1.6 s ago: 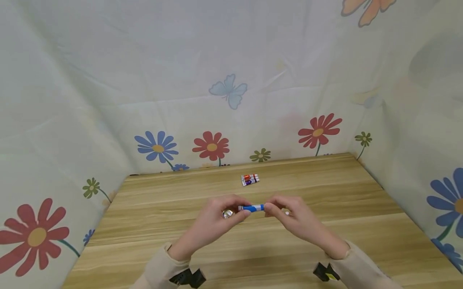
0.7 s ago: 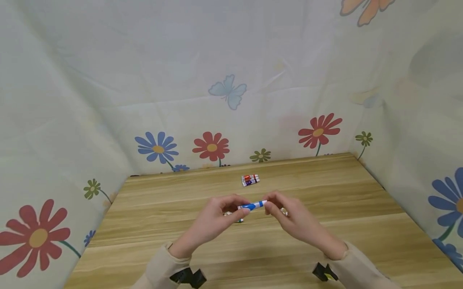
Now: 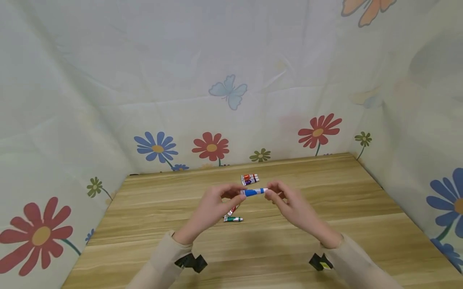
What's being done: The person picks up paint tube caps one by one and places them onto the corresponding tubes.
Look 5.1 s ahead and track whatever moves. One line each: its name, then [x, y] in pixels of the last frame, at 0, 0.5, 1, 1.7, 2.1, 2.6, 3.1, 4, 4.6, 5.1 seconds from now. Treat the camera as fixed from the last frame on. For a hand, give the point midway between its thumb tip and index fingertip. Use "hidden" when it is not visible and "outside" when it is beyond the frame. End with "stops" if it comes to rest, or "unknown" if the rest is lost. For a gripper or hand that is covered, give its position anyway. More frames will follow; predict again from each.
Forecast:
bright blue paint tube: [252, 192] [248, 170] [248, 174] [250, 183] stops
small white cap: [265, 189] [259, 168] [258, 172] [258, 181] stops
left hand: [243, 193] [236, 169] [236, 172] [238, 184] [238, 186] [238, 186] [238, 186] [232, 186] [218, 193] [218, 204]
right hand: [260, 191] [253, 168] [252, 171] [253, 180] [253, 182] [253, 184] [254, 184] [261, 184] [283, 187] [282, 198]

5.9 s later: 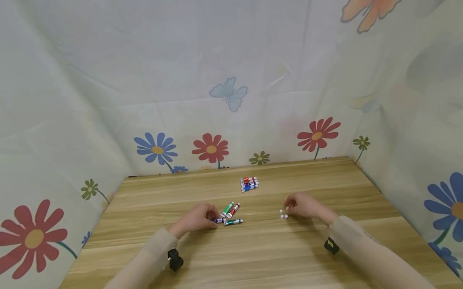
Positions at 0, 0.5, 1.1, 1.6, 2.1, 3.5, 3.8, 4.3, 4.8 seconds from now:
dark navy paint tube: [216, 220] [217, 222] [215, 212] [212, 195] [213, 185] [244, 195] stops
small white cap: [287, 209] [287, 209] [290, 206] [289, 195] [290, 178] [261, 191] [259, 192] stops
left hand: [215, 219] [214, 221] [211, 214] [208, 197] [209, 189] [239, 197] [240, 198] stops
right hand: [280, 207] [280, 208] [283, 205] [283, 194] [283, 178] [256, 190] stops

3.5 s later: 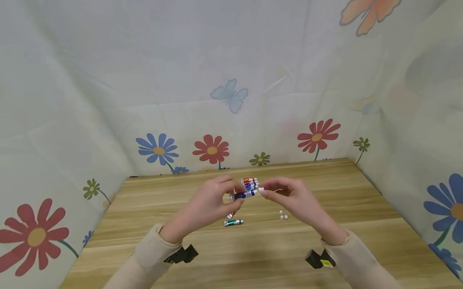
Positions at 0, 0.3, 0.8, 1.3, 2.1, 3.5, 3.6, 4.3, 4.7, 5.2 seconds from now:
right hand: [256, 189] [255, 191] [255, 192] [253, 191] [256, 194] [255, 198] stops

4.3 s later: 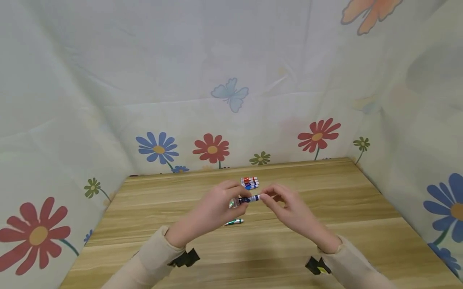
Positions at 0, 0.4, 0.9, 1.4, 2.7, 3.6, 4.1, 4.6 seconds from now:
dark navy paint tube: [247, 199] [248, 200] [248, 199] [248, 185] [249, 183] [250, 190] stops
small white cap: [260, 197] [261, 198] [260, 196] [259, 184] [258, 181] [258, 187] stops
left hand: [244, 200] [244, 202] [244, 202] [241, 188] [237, 184] [238, 193] stops
right hand: [254, 196] [255, 198] [254, 197] [254, 183] [253, 180] [254, 188] stops

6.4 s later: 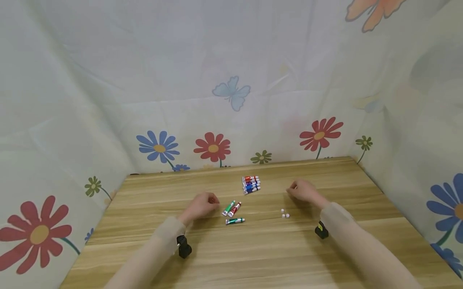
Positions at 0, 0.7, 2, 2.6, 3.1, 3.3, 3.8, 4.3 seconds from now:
light green paint tube: [229, 208] [230, 207] [232, 206] [230, 197] [224, 174] [223, 171] [232, 167] [246, 177]
small white cap: [282, 210] [282, 210] [281, 210] [281, 200] [282, 180] [284, 173] [276, 168] [269, 172]
left hand: [215, 203] [224, 207] [226, 208] [225, 198] [219, 176] [219, 173] [227, 170] [240, 180]
right hand: [283, 189] [283, 192] [275, 209] [275, 201] [276, 179] [278, 173] [270, 168] [264, 174]

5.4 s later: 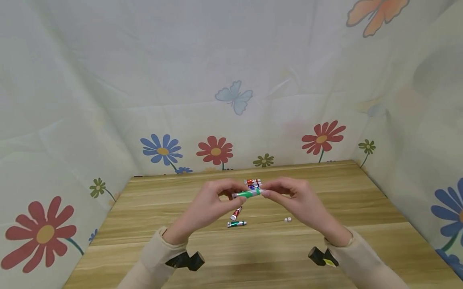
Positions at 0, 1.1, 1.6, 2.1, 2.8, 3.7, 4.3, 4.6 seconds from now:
light green paint tube: [247, 194] [249, 193] [252, 195] [257, 191] [252, 191] [252, 191] [255, 180] [254, 177]
small white cap: [263, 191] [265, 192] [266, 192] [267, 190] [267, 188] [267, 188] [269, 179] [266, 176]
left hand: [243, 195] [245, 193] [250, 196] [248, 195] [247, 192] [249, 192] [244, 181] [244, 178]
right hand: [257, 191] [259, 192] [262, 193] [263, 191] [262, 188] [261, 189] [263, 179] [260, 175]

